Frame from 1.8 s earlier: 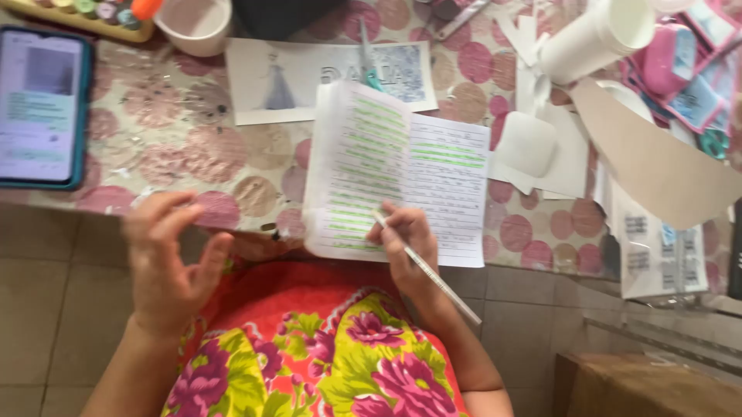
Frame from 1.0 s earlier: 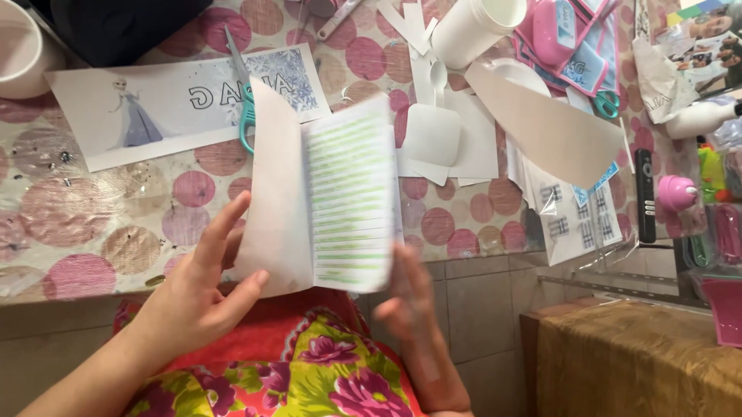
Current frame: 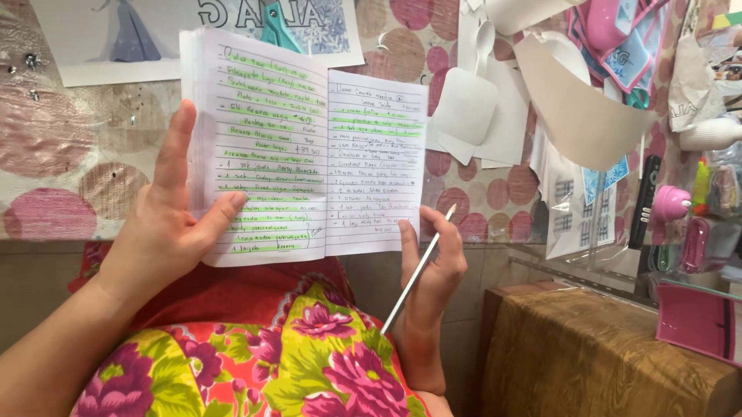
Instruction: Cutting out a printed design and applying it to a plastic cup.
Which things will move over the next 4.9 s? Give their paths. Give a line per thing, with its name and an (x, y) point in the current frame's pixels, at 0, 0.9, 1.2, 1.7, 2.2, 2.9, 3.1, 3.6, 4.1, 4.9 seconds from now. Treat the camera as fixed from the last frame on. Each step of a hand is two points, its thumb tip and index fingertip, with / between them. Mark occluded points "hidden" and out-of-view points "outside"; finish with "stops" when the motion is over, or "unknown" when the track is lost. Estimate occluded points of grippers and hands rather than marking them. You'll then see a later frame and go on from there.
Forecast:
pink floral notebook: (319, 160) (321, 160) (320, 164) (321, 163) (324, 166) (318, 162) (316, 163) (260, 166) outside outside
silver pencil: (417, 271) (409, 299) (333, 279) (334, 281) (444, 271) (437, 258) (436, 251) (382, 322) (433, 123) (435, 92)
teal-handled scissors: (274, 16) (274, 16) (274, 16) (274, 16) (274, 16) (274, 16) (274, 16) (274, 16) (273, 23) (273, 33)
left hand: (236, 205)/(187, 105) (236, 207)/(215, 119) (211, 166)/(248, 172) (202, 178)/(234, 182) (208, 173)/(248, 157) (215, 181)/(247, 155) (212, 181)/(244, 156) (153, 189)/(234, 156) outside (198, 32)/outside
right hand: (405, 222)/(424, 212) (383, 239)/(385, 232) (294, 263)/(295, 225) (296, 263)/(294, 230) (423, 235)/(472, 215) (423, 216)/(446, 192) (415, 208)/(432, 185) (313, 335)/(289, 231) (417, 166)/(420, 167) (272, 84)/(303, 92)

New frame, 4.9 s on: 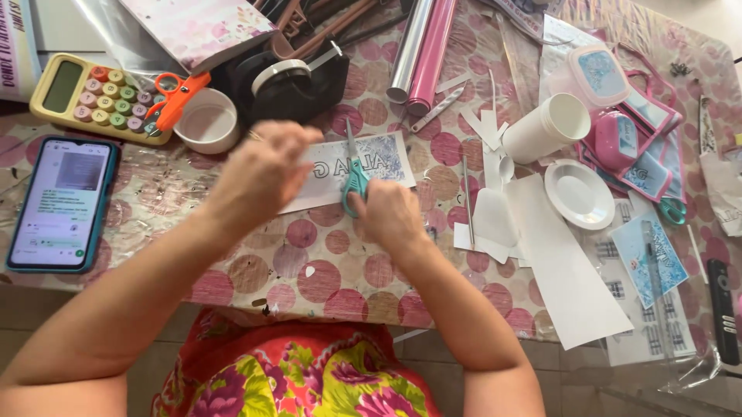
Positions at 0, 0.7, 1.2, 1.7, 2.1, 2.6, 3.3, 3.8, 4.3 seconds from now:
teal-handled scissors: (354, 170) (437, 144) (478, 146) (488, 150) (347, 210) (339, 212) (341, 208) (355, 205) (365, 199)
printed Elsa design paper: (325, 174) (324, 188) (374, 192) (383, 107) (260, 62) (262, 66) (267, 66) (272, 57) (272, 64)
left hand: (313, 172)/(314, 138) (283, 194)/(289, 154) (338, 249)/(365, 213) (383, 166)/(385, 119) (287, 109)/(261, 53) (299, 136)/(265, 61) (302, 136)/(267, 60) (305, 128)/(263, 55) (295, 117)/(249, 43)
right hand: (350, 200)/(369, 205) (395, 167)/(428, 148) (427, 161)/(458, 144) (451, 161)/(446, 147) (354, 249)/(346, 245) (356, 254)/(351, 253) (358, 251)/(352, 250) (362, 246)/(357, 247) (367, 242)/(356, 241)

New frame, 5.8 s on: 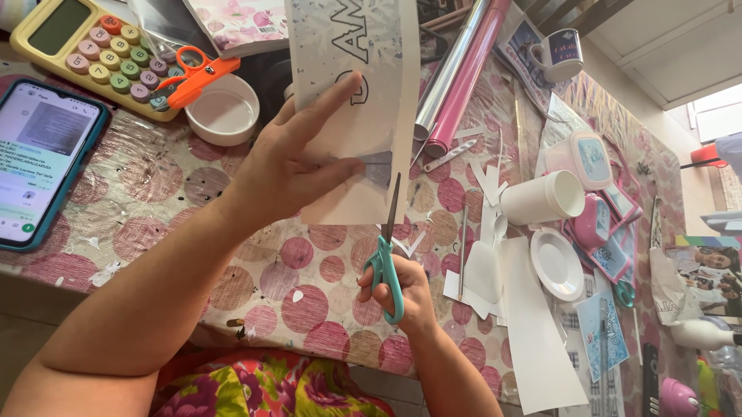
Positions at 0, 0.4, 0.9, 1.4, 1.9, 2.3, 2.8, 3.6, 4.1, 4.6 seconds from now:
teal-handled scissors: (385, 243) (384, 242) (389, 240) (398, 242) (411, 240) (411, 235) (423, 234) (404, 238) (407, 239) (418, 236)
printed Elsa design paper: (354, 93) (351, 93) (362, 102) (380, 126) (402, 145) (401, 148) (414, 170) (383, 190) (385, 193) (396, 212)
left hand: (359, 164)/(354, 82) (356, 163)/(350, 81) (363, 180)/(356, 95) (374, 189)/(380, 118) (387, 215)/(402, 152) (389, 215)/(402, 149) (396, 235)/(418, 172) (373, 197)/(386, 124) (373, 202)/(388, 128) (386, 220)/(407, 153)
right hand: (378, 289)/(360, 282) (370, 286)/(360, 284) (363, 277)/(369, 287) (372, 271)/(373, 277) (382, 265)/(383, 275) (380, 269)/(381, 270) (389, 256)/(386, 242) (372, 268)/(368, 254) (372, 269)/(371, 250) (383, 262)/(382, 249)

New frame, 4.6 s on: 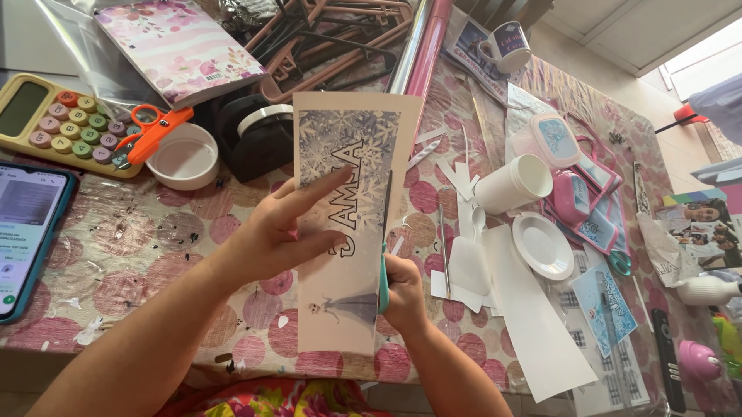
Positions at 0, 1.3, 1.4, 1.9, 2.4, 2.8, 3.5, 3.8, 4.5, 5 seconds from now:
teal-handled scissors: (384, 247) (410, 233) (411, 233) (468, 206) (483, 215) (477, 230) (379, 224) (387, 234) stops
printed Elsa design paper: (345, 229) (364, 265) (365, 267) (337, 298) (433, 251) (370, 205) (315, 204) (318, 210) stops
left hand: (338, 238)/(344, 172) (359, 271)/(374, 214) (359, 272)/(376, 216) (344, 292)/(377, 246) (387, 307)/(382, 209) (358, 247)/(353, 262) (314, 206)/(309, 211) (319, 200)/(311, 217) (325, 207)/(313, 213) (327, 211)/(317, 212)
right hand: (353, 278)/(352, 266) (371, 262)/(376, 265) (369, 261)/(378, 269) (416, 224)/(437, 190) (441, 213)/(455, 203) (412, 224)/(453, 211) (351, 267)/(363, 281) (366, 273)/(369, 272) stops

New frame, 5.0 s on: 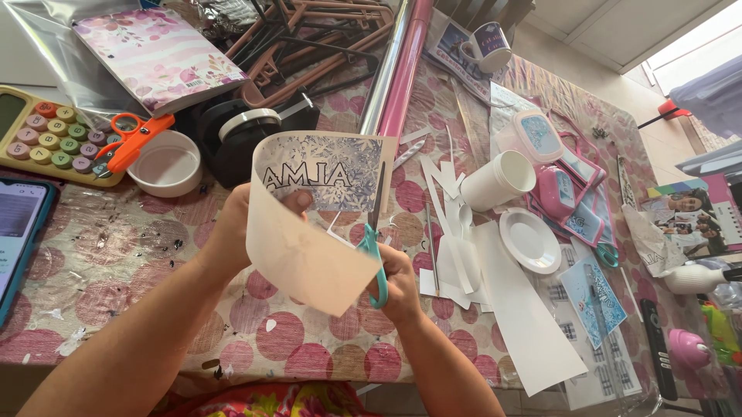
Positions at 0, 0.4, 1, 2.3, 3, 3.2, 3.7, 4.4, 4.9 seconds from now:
teal-handled scissors: (373, 232) (373, 229) (378, 228) (418, 221) (444, 216) (426, 206) (333, 257) stops
printed Elsa design paper: (301, 215) (301, 214) (310, 217) (334, 264) (371, 225) (349, 196) (236, 117) (246, 118) (252, 113)
left hand: (309, 211)/(300, 213) (305, 218)/(298, 216) (310, 231)/(305, 224) (328, 250)/(323, 266) (337, 278)/(371, 259) (329, 249)/(363, 212) (272, 183)/(233, 105) (283, 192)/(253, 115) (281, 193)/(251, 119)
right hand: (353, 271)/(358, 275) (351, 270)/(358, 274) (353, 268)/(362, 269) (358, 247)/(383, 214) (382, 220)/(410, 202) (391, 228)/(379, 213) (330, 301)/(318, 296) (334, 298)/(327, 298) (335, 298)/(328, 297)

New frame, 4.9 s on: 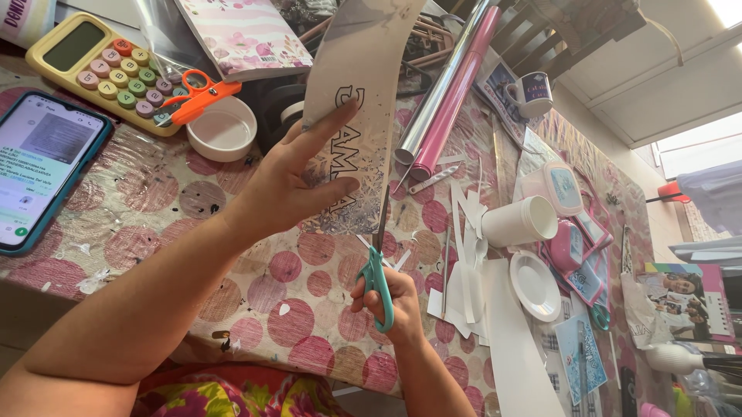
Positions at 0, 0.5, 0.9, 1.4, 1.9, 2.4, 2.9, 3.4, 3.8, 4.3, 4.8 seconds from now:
teal-handled scissors: (376, 255) (376, 254) (375, 253) (383, 252) (392, 250) (398, 246) (407, 243) (415, 242) (425, 240) (390, 245) (403, 250)
printed Elsa design paper: (351, 102) (348, 97) (347, 96) (368, 121) (384, 135) (396, 151) (403, 167) (405, 178) (412, 194) (371, 204) (376, 230)
left hand: (353, 182)/(350, 107) (353, 182)/(349, 103) (352, 181)/(349, 101) (365, 205)/(366, 131) (368, 221)/(373, 158) (373, 236)/(386, 173) (381, 248)/(395, 181) (382, 259)/(398, 194) (384, 268)/(403, 207) (371, 214)/(384, 163) (377, 235)/(391, 177)
right hand: (367, 296)/(354, 293) (358, 289)/(354, 295) (354, 289)/(356, 297) (362, 281)/(362, 293) (364, 275)/(364, 288) (366, 273)/(367, 286) (370, 271)/(375, 279) (373, 267)/(380, 274) (379, 263)/(387, 274) (362, 281)/(377, 295) (364, 272)/(371, 280)

